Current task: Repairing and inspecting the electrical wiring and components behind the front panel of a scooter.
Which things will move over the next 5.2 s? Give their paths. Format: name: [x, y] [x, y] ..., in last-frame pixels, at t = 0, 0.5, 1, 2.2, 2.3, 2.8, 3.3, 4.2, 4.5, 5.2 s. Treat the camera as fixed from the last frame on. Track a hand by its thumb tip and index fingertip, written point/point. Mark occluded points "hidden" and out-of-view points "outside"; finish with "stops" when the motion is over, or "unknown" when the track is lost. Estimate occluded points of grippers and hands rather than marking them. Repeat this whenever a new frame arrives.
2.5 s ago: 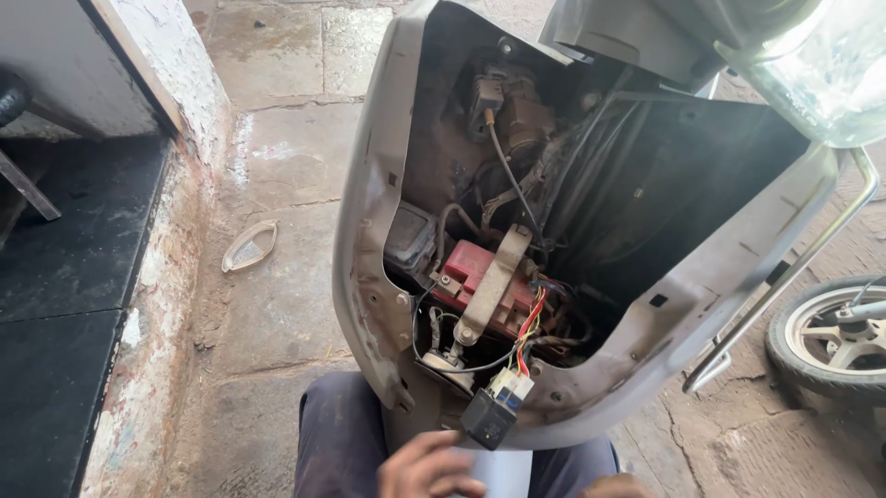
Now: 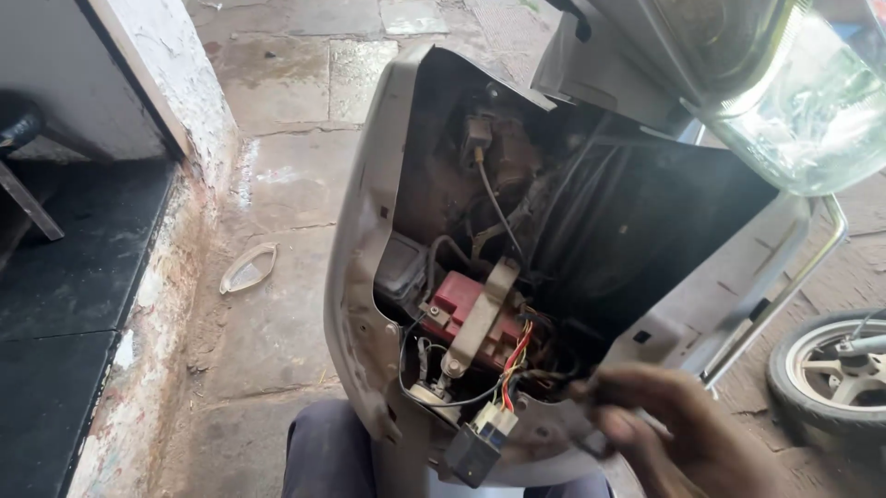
black relay with white connector and coloured wires: [480, 444] [480, 441] [485, 437] [478, 424] [480, 423] [481, 411] [482, 399] [469, 385] [477, 386] [466, 396]
strip of black electrical tape: [584, 398] [531, 370] [527, 366] [487, 369] [486, 369] [453, 354] hidden hidden hidden hidden
right hand: [611, 424]/[606, 388] [524, 388]/[530, 360] [525, 382]/[527, 338] [487, 388]/[488, 353] [486, 386]/[486, 351] [481, 367]/[483, 274] [503, 410]/[463, 373] [492, 357]/[503, 383] [500, 324]/[504, 359] [508, 400]/[539, 376]

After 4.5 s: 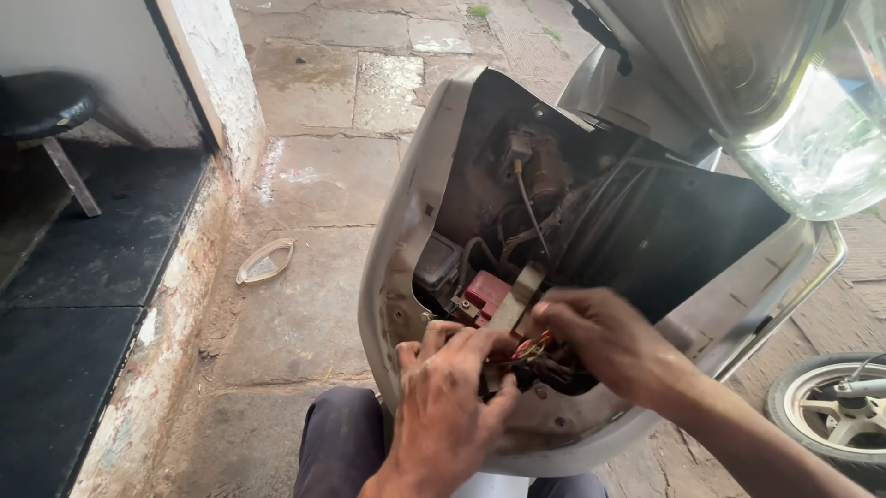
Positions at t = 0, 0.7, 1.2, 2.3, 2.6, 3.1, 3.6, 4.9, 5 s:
black relay with white connector and coloured wires: [491, 376] [481, 382] [498, 395] [493, 396] [490, 381] [498, 381] [506, 381] [516, 374] [511, 373]
strip of black electrical tape: hidden hidden hidden [501, 334] [512, 346] [531, 368] [511, 328] hidden hidden
left hand: [516, 382]/[509, 350] [506, 388]/[511, 366] [517, 396]/[507, 373] [525, 383]/[495, 361] [511, 389]/[493, 348] [534, 376]/[522, 350] [512, 329]/[502, 328] [527, 392]/[529, 340] [531, 382]/[535, 356]
right hand: [535, 309]/[533, 342] [536, 378]/[562, 361] [536, 355]/[549, 345] [543, 378]/[511, 339] [527, 375]/[515, 360] [529, 340]/[519, 344] [533, 348]/[531, 325] [564, 366]/[548, 354] [548, 359]/[532, 346]

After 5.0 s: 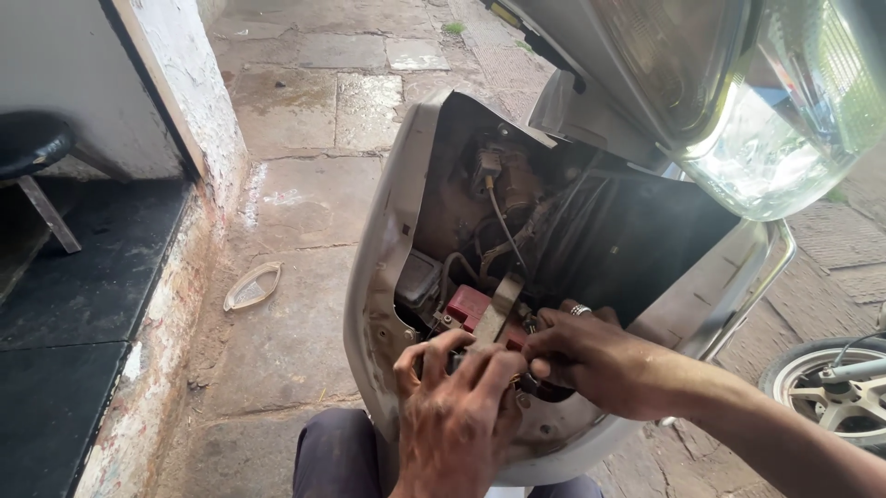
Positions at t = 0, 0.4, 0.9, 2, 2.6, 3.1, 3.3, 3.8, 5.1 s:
black relay with white connector and coloured wires: [497, 378] [477, 373] [477, 380] [494, 399] [494, 397] [482, 381] [479, 372] [479, 397] [507, 402]
left hand: [515, 386]/[517, 361] [499, 372]/[483, 339] [508, 376]/[500, 348] [498, 373]/[494, 364] [508, 397]/[485, 360] [496, 378]/[489, 349] [497, 367]/[491, 352] [486, 345]/[501, 364] [514, 372]/[505, 373]
right hand: [532, 363]/[517, 351] [532, 371]/[528, 335] [518, 393]/[518, 371] [523, 389]/[490, 349] [532, 377]/[514, 355] [526, 343]/[518, 347] [535, 358]/[533, 333] [524, 386]/[508, 358] [512, 375]/[506, 344]

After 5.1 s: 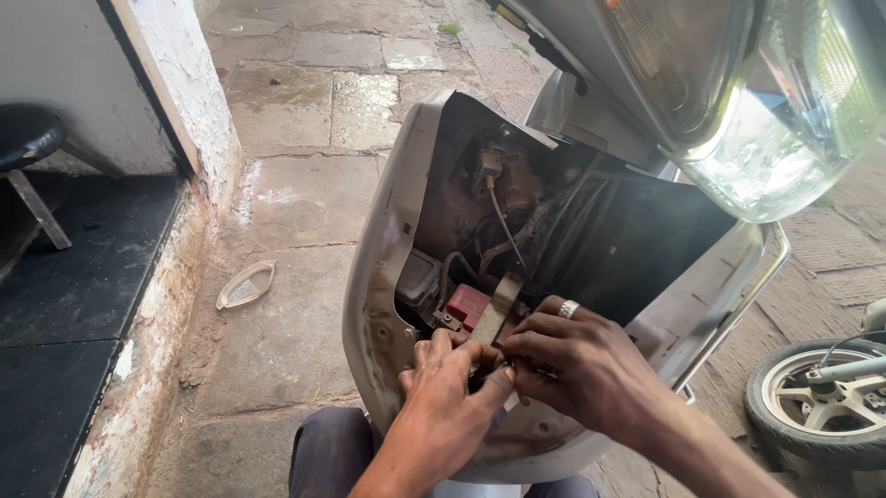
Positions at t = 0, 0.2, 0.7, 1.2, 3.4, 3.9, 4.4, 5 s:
black relay with white connector and coloured wires: [505, 403] [496, 401] [508, 404] [493, 396] [489, 424] stops
strip of black electrical tape: hidden hidden hidden hidden hidden hidden [538, 372] [518, 374]
left hand: [514, 372]/[505, 374] [508, 361]/[501, 356] [518, 375]/[509, 361] [453, 402]/[423, 354] unknown
right hand: [513, 375]/[507, 345] [530, 352]/[519, 341] [518, 369]/[518, 361] [516, 371]/[520, 362] unknown

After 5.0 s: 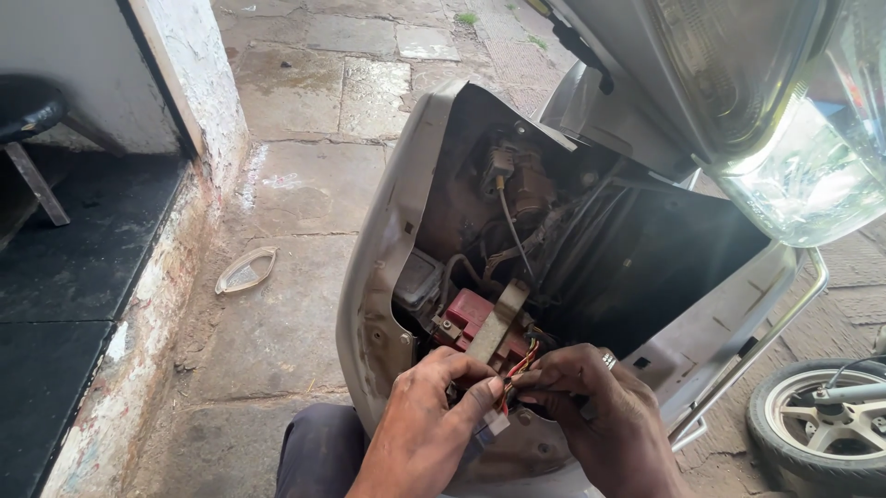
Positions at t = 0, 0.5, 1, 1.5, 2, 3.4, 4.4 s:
black relay with white connector and coloured wires: [485, 430] [490, 431] [489, 430] [505, 419] hidden [477, 415] hidden
strip of black electrical tape: [515, 386] [502, 367] [503, 360] [500, 350] hidden hidden hidden
left hand: [500, 377]/[495, 382] [504, 386]/[498, 387] [502, 385]/[494, 381] [511, 390]/[499, 376] [497, 399]/[479, 351] [491, 348]/[490, 355] [514, 396]/[507, 363]
right hand: [539, 398]/[544, 368] [529, 384]/[536, 361] [521, 380]/[557, 313] [526, 402]/[511, 358] [523, 392]/[506, 378] [518, 386]/[505, 353] [526, 389]/[504, 364]

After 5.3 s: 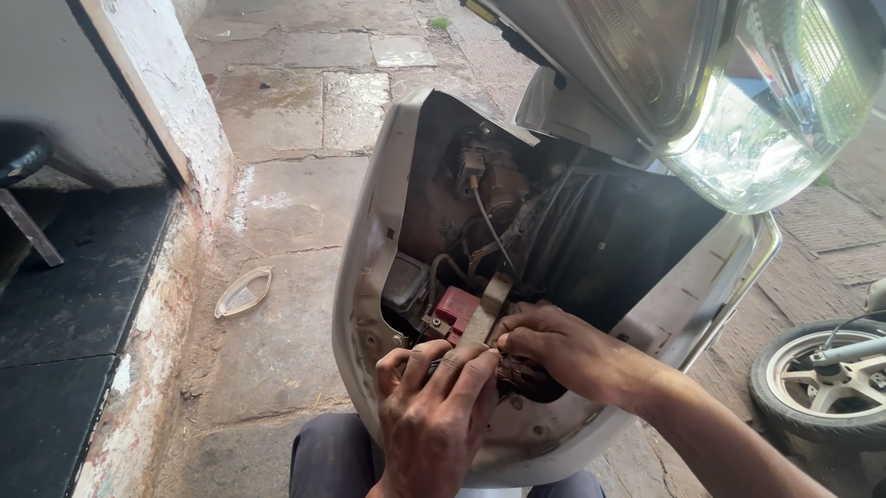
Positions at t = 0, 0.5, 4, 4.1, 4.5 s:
left hand: [498, 367]/[490, 350] [475, 342]/[482, 357] [491, 398]/[486, 372] [495, 387]/[487, 364] [490, 380]/[478, 371]
right hand: [512, 330]/[499, 338] [491, 359]/[491, 344] unknown

